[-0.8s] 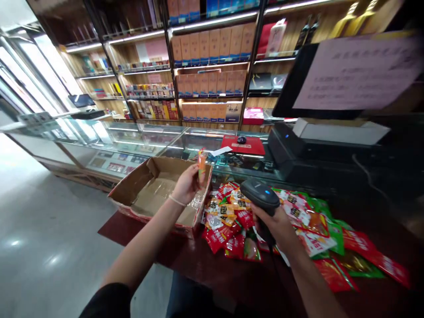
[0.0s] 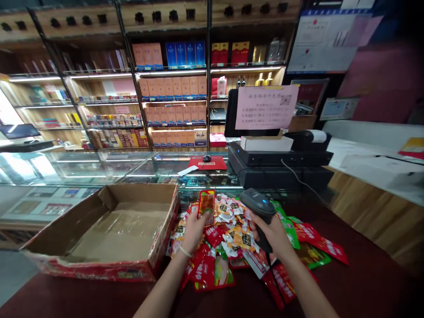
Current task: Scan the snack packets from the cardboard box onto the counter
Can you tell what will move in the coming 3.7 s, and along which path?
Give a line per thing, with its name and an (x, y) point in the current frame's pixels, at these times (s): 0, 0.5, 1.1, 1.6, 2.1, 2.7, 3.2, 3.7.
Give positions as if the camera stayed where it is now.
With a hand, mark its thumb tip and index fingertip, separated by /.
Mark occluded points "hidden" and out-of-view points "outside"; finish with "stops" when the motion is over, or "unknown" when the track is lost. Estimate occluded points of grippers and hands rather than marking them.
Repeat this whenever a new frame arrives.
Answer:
black handheld barcode scanner: (256, 212) (241, 225) (258, 215) (271, 210) (266, 212) (258, 215) (267, 212) (261, 213)
red-edged orange snack packet: (207, 205) (199, 211) (196, 211) (224, 205) (221, 207) (221, 207) (226, 205) (213, 210)
left hand: (212, 212)/(210, 212) (202, 214)/(202, 212) (199, 215)/(200, 208) (232, 223)/(227, 207) (209, 226)/(212, 219) (209, 227)/(213, 222) (230, 215)/(224, 203) (210, 214)/(211, 209)

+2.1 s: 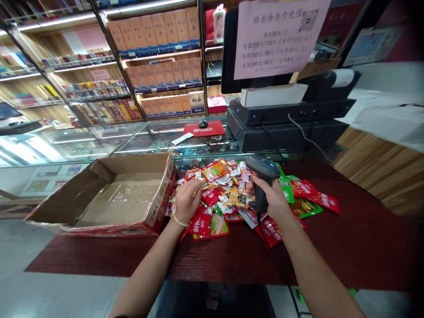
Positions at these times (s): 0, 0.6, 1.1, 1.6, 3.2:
black handheld barcode scanner: (262, 170) (253, 174) (263, 170) (256, 172) (243, 181)
red-edged orange snack packet: (216, 170) (216, 170) (222, 168) (206, 174) hidden
left hand: (202, 188)/(206, 182) (203, 189)/(206, 184) (225, 177)/(220, 167) (203, 177)/(204, 173) (152, 182)/(157, 171)
right hand: (252, 176)/(252, 183) (244, 181)/(246, 188) (255, 176)/(255, 187) (247, 181)/(250, 189) (233, 190)/(238, 197)

